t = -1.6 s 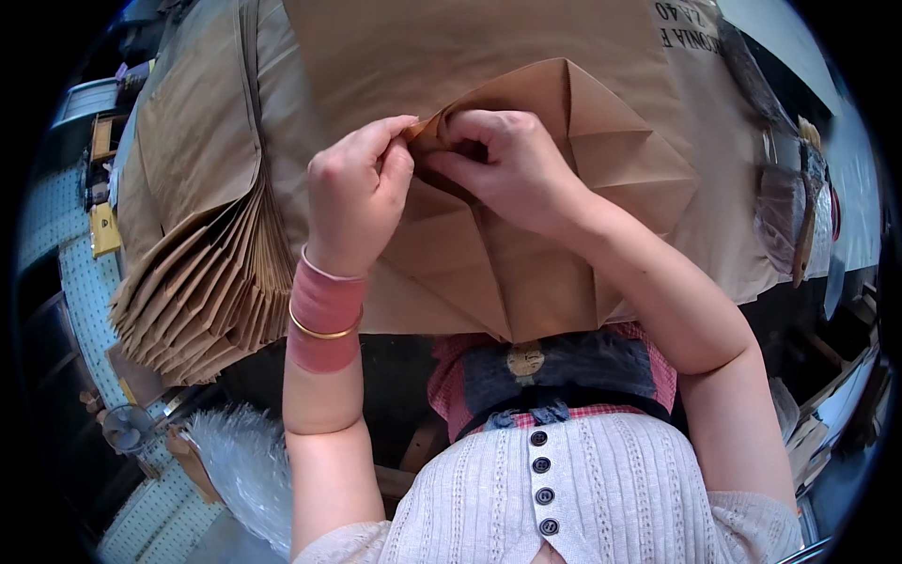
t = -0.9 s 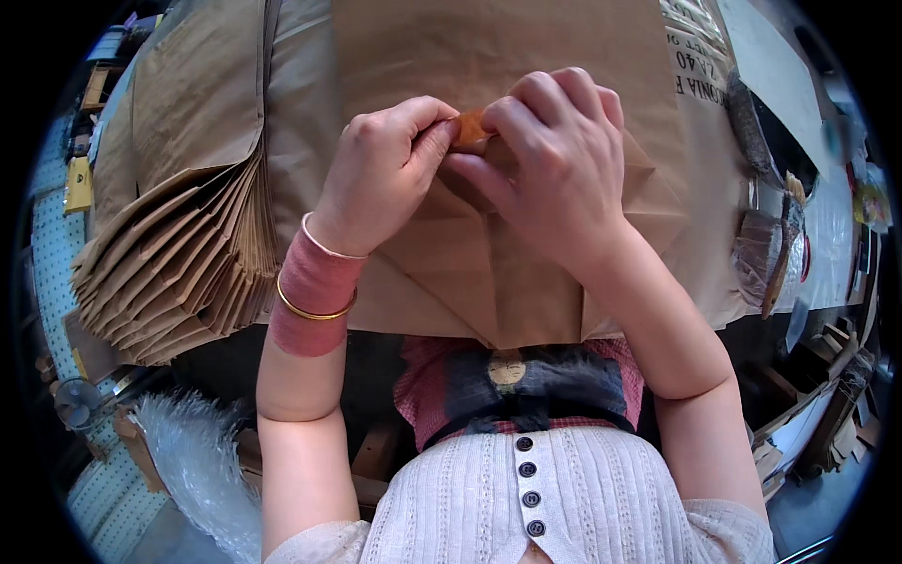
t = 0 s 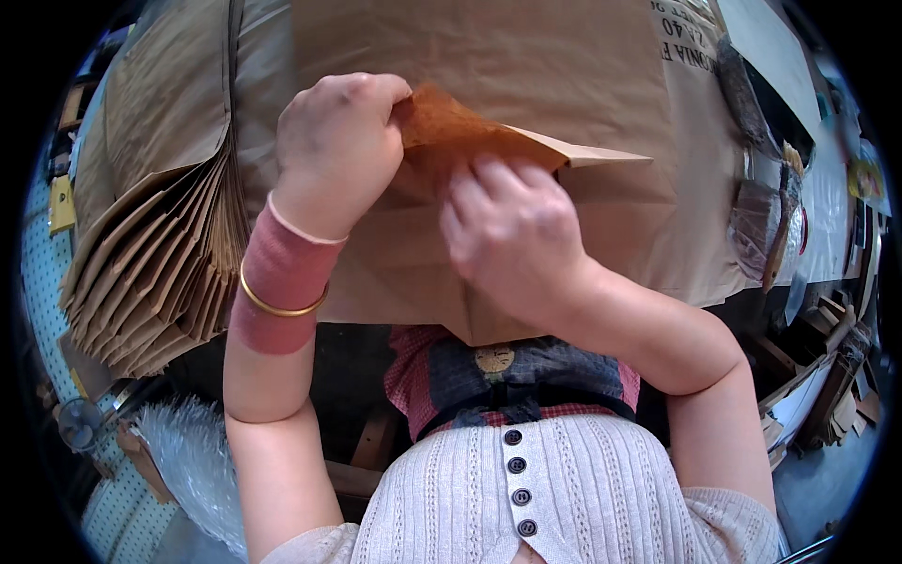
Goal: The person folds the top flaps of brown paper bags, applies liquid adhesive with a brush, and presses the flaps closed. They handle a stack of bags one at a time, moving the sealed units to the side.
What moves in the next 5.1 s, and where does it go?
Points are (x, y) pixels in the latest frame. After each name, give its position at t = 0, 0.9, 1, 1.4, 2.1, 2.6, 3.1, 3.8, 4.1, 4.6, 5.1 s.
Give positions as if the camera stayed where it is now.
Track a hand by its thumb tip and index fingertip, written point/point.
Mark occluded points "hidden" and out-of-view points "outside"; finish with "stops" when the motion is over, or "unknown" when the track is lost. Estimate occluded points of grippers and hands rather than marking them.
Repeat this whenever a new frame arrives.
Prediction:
brown paper bag: (479, 148) (483, 144) (490, 147) (498, 117) (495, 109) (515, 74) (519, 52) (513, 84) (495, 86) (499, 101) (499, 102)
wooden-handled glue brush: (784, 214) (784, 214) (784, 214) (784, 214) (784, 214) (793, 208) (823, 151) (819, 179) (514, 136) (657, 198) (549, 196)
left hand: (397, 102)/(390, 97) (456, 69)/(445, 68) (487, 123)/(469, 128) (473, 231)/(469, 223) (428, 242)/(444, 182) (428, 246)/(443, 177) (411, 264)/(407, 162) (466, 253)/(425, 95) (472, 248)/(433, 93) (468, 245)/(441, 122) (447, 248)/(427, 200)
right hand: (460, 227)/(465, 215) (475, 277)/(470, 231) (519, 280)/(529, 200) (585, 222)/(555, 192) (613, 197)/(615, 184) (781, 250)/(777, 214) (806, 133)/(800, 131) (849, 181)/(840, 162) (474, 122)/(476, 136) (642, 174)/(647, 183) (550, 198)/(532, 171)

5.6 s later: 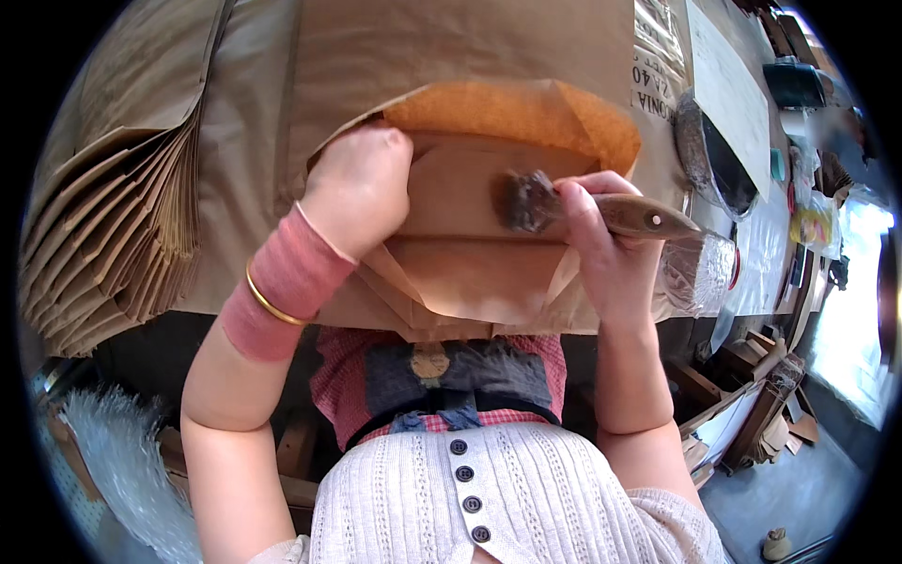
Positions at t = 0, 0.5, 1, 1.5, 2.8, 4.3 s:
brown paper bag: (465, 127) (465, 119) (469, 121) (460, 129) (469, 101) (466, 76)
wooden-handled glue brush: (581, 210) (613, 225) (575, 104) (549, 118) (485, 294) (597, 123)
left hand: (396, 172)/(385, 172) (408, 153)/(405, 153) (483, 203)/(502, 167) (420, 223)/(408, 161) (411, 158)/(427, 124) (408, 177)/(424, 143)
right hand: (564, 188)/(558, 199) (609, 205)/(607, 211) (614, 128)/(586, 99) (599, 128)/(567, 105) (478, 276)/(481, 284) (586, 115)/(585, 117)

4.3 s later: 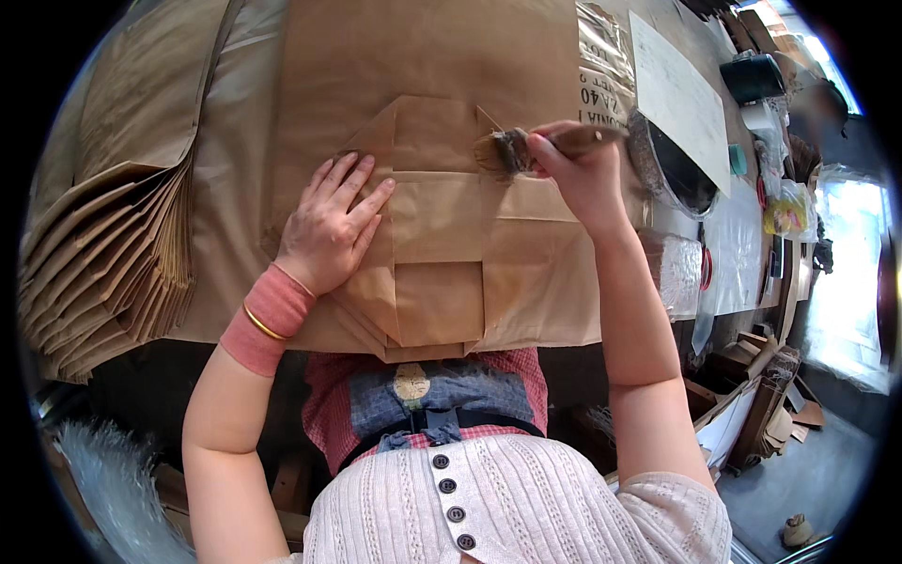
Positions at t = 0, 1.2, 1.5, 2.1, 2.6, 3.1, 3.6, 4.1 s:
brown paper bag: (430, 148) (430, 148) (430, 148) (424, 126) (430, 145) (430, 155) (424, 148) (428, 132)
wooden-handled glue brush: (540, 145) (429, 84) (663, 212) (681, 247) stops
left hand: (376, 213)/(388, 181) (375, 210)/(357, 189) (361, 213)/(352, 190) (323, 178)/(327, 164) (343, 268)/(379, 232) (354, 305)/(351, 282) (371, 189)/(341, 199) (400, 261)/(394, 178)
right hand: (530, 139)/(530, 141) (419, 76)/(437, 85) (655, 226)/(660, 196) (523, 178)/(516, 166) (534, 264)/(493, 229) (521, 280)/(524, 269) (488, 200)/(516, 213) (433, 263)/(467, 191)

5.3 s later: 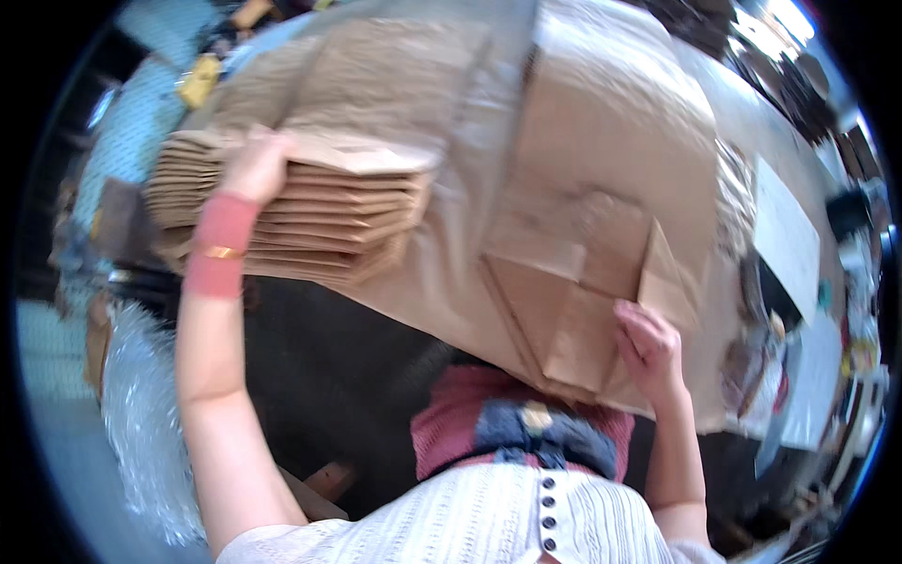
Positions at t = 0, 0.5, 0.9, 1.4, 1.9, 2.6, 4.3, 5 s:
brown paper bag: (359, 106) (439, 97) stops
brown paper bag: (606, 197) (584, 236) (587, 244) (584, 245) (585, 256) stops
left hand: (272, 148)/(293, 137) (532, 239)/(532, 214) (511, 253)/(512, 236) (520, 297)/(529, 229) (569, 238)/(562, 208) (561, 239)/(561, 219) (556, 225)/(568, 216) (562, 230)/(566, 229)
right hand: (621, 334)/(620, 315) (635, 278)/(648, 257) (656, 303)/(652, 285) (617, 329)/(644, 275) (652, 272)/(652, 259) (582, 253)/(576, 237) (567, 257)/(575, 257) (568, 252)/(567, 251)

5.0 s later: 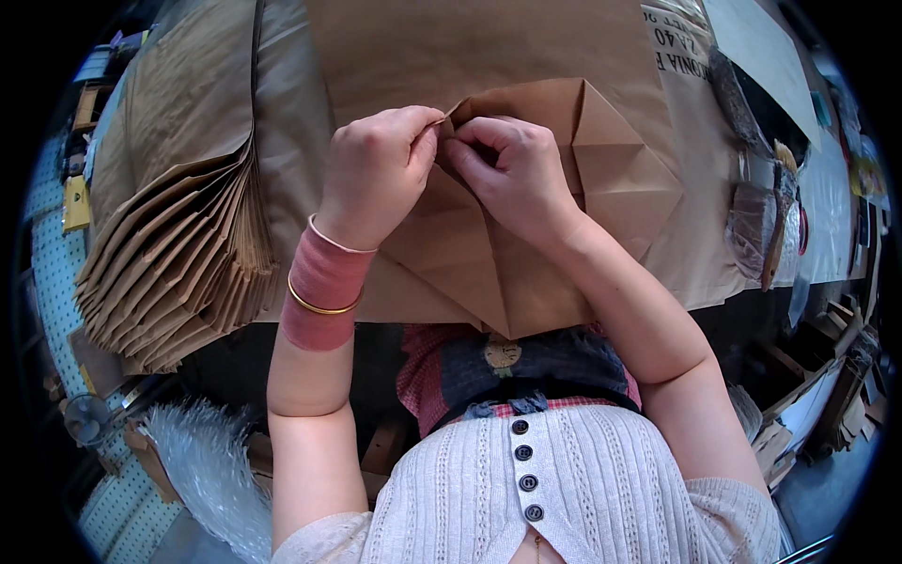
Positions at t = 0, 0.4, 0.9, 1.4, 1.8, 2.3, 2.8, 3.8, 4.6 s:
brown paper bag: (493, 141) (495, 136) (485, 122) (484, 121) (485, 122) (486, 124) (487, 126) (472, 130) (477, 140)
left hand: (430, 122)/(438, 117) (435, 124)/(441, 121) (440, 146)/(441, 141) (442, 149)/(444, 140) (441, 146)/(443, 140) (441, 144)/(443, 142) (444, 148)/(446, 141) (434, 163)/(451, 144) (449, 164)/(458, 148)
right hand: (455, 146)/(455, 144) (467, 153)/(465, 151) (529, 177)/(507, 139) (520, 171)/(498, 131) (529, 162)/(505, 126) (538, 159)/(510, 125) (525, 159)/(517, 140) (473, 160)/(479, 153) (484, 165)/(477, 152)

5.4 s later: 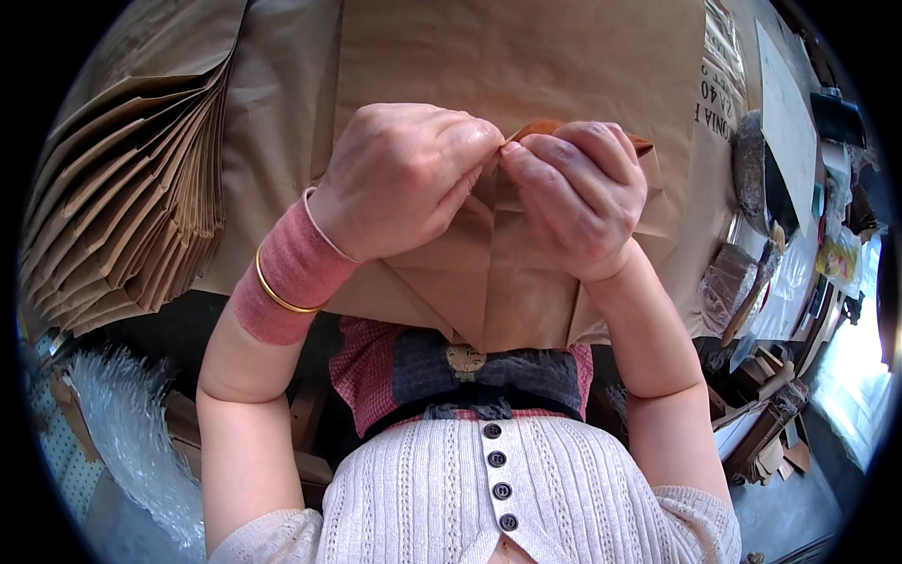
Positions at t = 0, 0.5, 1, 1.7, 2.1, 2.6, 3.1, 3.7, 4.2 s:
brown paper bag: (513, 141) (513, 132) (512, 131) (516, 143) (517, 148) (514, 151) (510, 156) stops
left hand: (477, 154)/(488, 143) (463, 156)/(489, 143) (483, 145)/(491, 137) (472, 139)/(478, 132) (463, 139)/(472, 132) (451, 138)/(462, 133) (445, 132)/(455, 128) (452, 114)/(439, 116) (432, 95)/(434, 97)
right hand: (513, 171)/(515, 158) (509, 166)/(514, 154) (518, 158)/(524, 148) (510, 168)/(509, 154) (501, 176)/(509, 167) (495, 185)/(500, 175) (491, 198)/(491, 183) (479, 223)/(485, 220) (487, 246)/(481, 211)

